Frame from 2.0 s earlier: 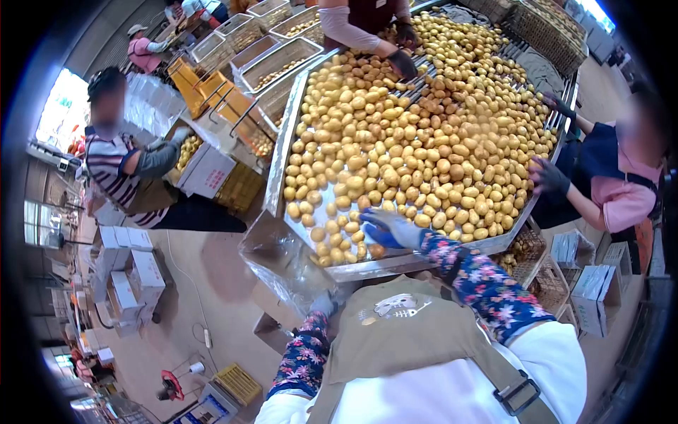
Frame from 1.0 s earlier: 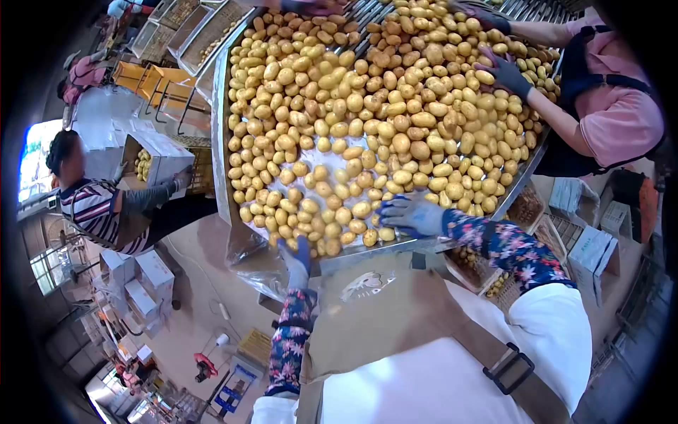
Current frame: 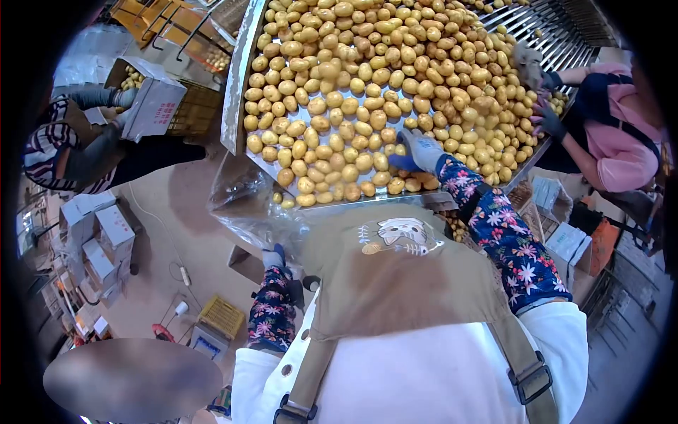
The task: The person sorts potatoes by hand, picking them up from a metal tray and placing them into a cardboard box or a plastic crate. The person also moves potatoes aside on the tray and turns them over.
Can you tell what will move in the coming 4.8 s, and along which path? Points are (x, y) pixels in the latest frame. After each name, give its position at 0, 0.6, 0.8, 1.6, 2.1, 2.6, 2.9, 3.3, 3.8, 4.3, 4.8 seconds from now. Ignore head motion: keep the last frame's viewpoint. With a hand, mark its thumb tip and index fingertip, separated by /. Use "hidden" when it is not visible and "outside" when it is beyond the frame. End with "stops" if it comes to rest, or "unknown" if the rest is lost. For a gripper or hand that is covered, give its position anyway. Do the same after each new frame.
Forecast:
handful of yellow potatoes: hidden hidden hidden hidden hidden hidden (413, 159) (425, 164) (431, 180) (450, 290) hidden
left hand: (278, 240)/(270, 242) (262, 232)/(257, 234) (250, 228)/(241, 231) (328, 118)/(327, 95) (371, 149)/(377, 132) (359, 105)/(356, 94) (358, 102)/(359, 89) (396, 114)/(403, 93) (428, 144)/(434, 129) (296, 178)/(299, 169) (321, 194)/(317, 182)
right hand: (397, 152)/(403, 134) (333, 147)/(333, 142) (344, 166)/(350, 154) (414, 182)/(409, 166) (397, 148)/(397, 130) (376, 154)/(380, 137) (412, 144)/(403, 141) (444, 153)/(425, 143) (429, 177)/(423, 156) (467, 288)/(464, 284) (371, 180)/(371, 164)

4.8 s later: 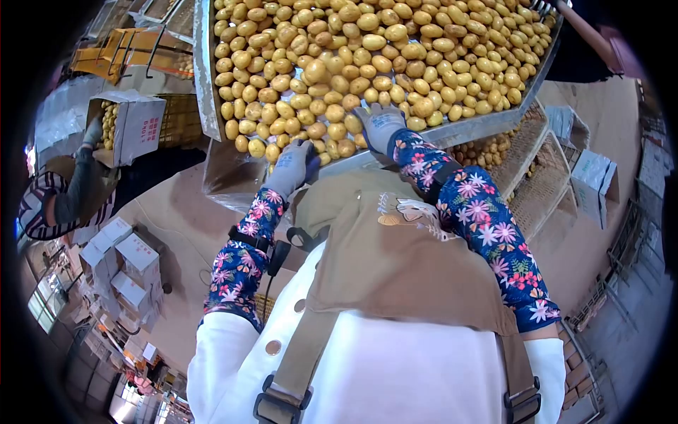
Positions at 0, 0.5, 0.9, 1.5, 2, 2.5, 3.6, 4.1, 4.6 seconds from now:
small yellow potato: hidden (398, 117) (357, 114) hidden hidden hidden hidden hidden hidden
handful of yellow potatoes: hidden hidden hidden hidden hidden hidden (402, 126) (421, 140) (403, 121)
left hand: (316, 155)/(310, 145) (300, 154)/(316, 126) (321, 110)/(329, 89) (352, 111)/(354, 100) (468, 254)/(475, 222) (337, 95)/(346, 67) (360, 110)/(353, 84) (353, 119)/(357, 108) (391, 132)/(400, 103)
right hand: (367, 127)/(363, 111) (383, 95)/(377, 99) (351, 126)/(352, 103) (471, 128)/(478, 111) (386, 115)/(388, 103) (378, 118)/(375, 104) (378, 134)/(367, 116) (426, 115)/(400, 112) (415, 88)/(383, 87)

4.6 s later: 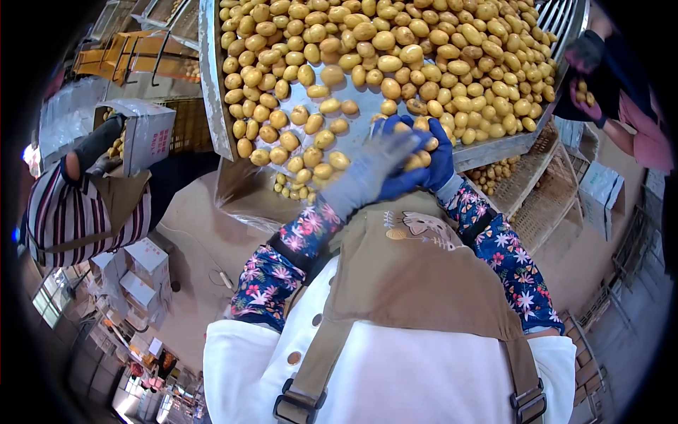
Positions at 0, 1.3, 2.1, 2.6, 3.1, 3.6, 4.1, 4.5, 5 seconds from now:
handful of yellow potatoes: (417, 152) (496, 255) (510, 225) hidden hidden hidden hidden hidden hidden
left hand: (406, 166)/(417, 139) (487, 250)/(511, 226) (328, 155)/(314, 133) (374, 145)/(376, 116) (297, 113)/(276, 87) (316, 121)/(300, 92) (291, 181)/(284, 167) (311, 169)/(312, 149) (286, 162)/(282, 143)
right hand: (431, 118)/(398, 114) (512, 241)/(506, 249) (505, 227)/(512, 211) (413, 161)/(407, 148) (379, 146)/(377, 120) (413, 123)/(416, 105) (403, 159)/(394, 137) (354, 163)/(342, 150) (425, 160)/(420, 143)

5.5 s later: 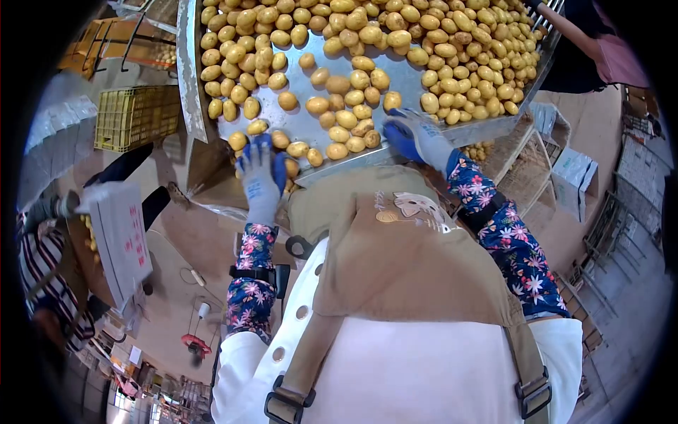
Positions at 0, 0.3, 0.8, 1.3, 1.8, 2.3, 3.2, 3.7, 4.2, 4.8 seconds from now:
handful of yellow potatoes: hidden hidden hidden hidden hidden hidden (416, 133) (465, 160) hidden hidden
blemished yellow potato: hidden hidden hidden hidden hidden hidden hidden hidden (392, 127) (443, 162)
left hand: (282, 154)/(268, 134) (312, 147)/(313, 126) (277, 132)/(273, 119) (306, 51)/(273, 28) (317, 10)/outside (294, 81)/(281, 66) (306, 53)/(301, 39) (298, 77)/(298, 59) (405, 138)/(399, 102) (416, 166)/(430, 129)
right hand: (388, 130)/(384, 120) (369, 125)/(361, 115) (354, 112)/(358, 104) (366, 119)/(369, 116) outside (352, 90)/(352, 75) (399, 111)/(380, 88) (467, 137)/(451, 127) (480, 172)/(474, 160) (472, 177)/(432, 155)

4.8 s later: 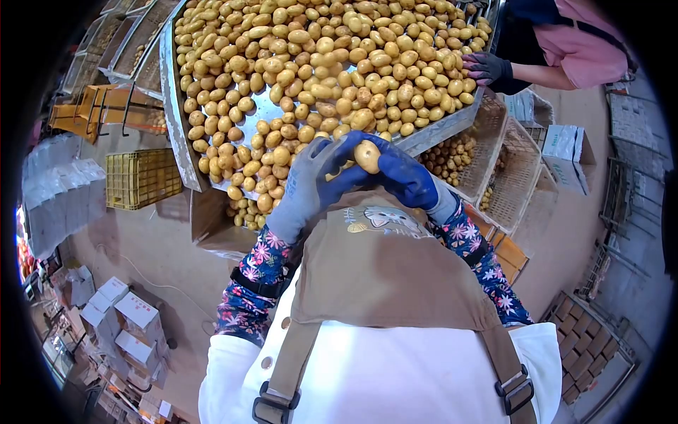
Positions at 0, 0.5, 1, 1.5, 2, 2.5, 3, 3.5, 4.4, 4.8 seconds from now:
blemished yellow potato: (368, 156) (380, 150) (474, 188) (458, 189) (475, 188) hidden hidden hidden hidden hidden
left hand: (357, 169)/(356, 133) (361, 164)/(362, 130) (246, 261)/(292, 223) (220, 278)/(259, 242) (267, 179)/(272, 167) (304, 181)/(296, 155) (312, 214)/(306, 177) (312, 193)/(305, 161) (278, 116)/(271, 100) (275, 113)/(271, 100)
right hand: (378, 154)/(346, 150) (387, 159)/(367, 124) (464, 179)/(470, 176) (449, 182)/(451, 181) (470, 177)/(471, 180) (412, 167)/(412, 147) (248, 339)/(214, 311) (211, 296)/(212, 286) (362, 155)/(354, 141) (359, 128)/(356, 109)

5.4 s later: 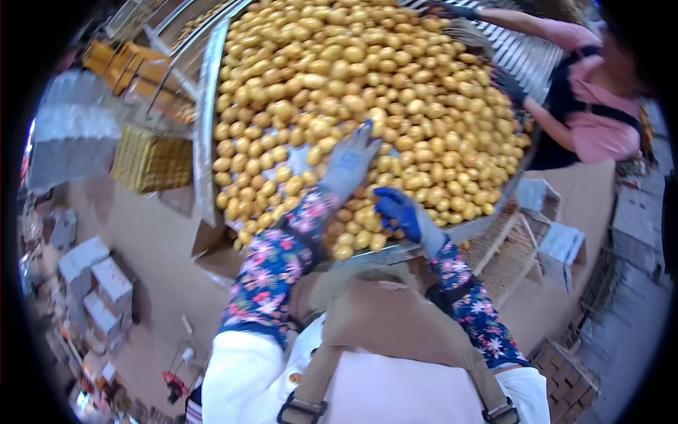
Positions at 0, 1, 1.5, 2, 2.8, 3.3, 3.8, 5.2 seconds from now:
small yellow potatoes: hidden hidden (394, 278) (487, 285) hidden hidden hidden hidden
left hand: (368, 151)/(375, 137) (285, 156)/(283, 139) (309, 175)/(305, 154) (362, 229)/(375, 211) (373, 199)/(377, 183) (366, 251)/(366, 227) (357, 258)/(367, 233) (316, 222)/(315, 207)
right hand: (382, 202)/(373, 193) (389, 249)/(390, 233) (392, 253)/(390, 238) (493, 278)/(486, 263) (400, 233)/(405, 214) (401, 255)/(400, 256) (446, 296)/(451, 288) (361, 243)/(358, 227)

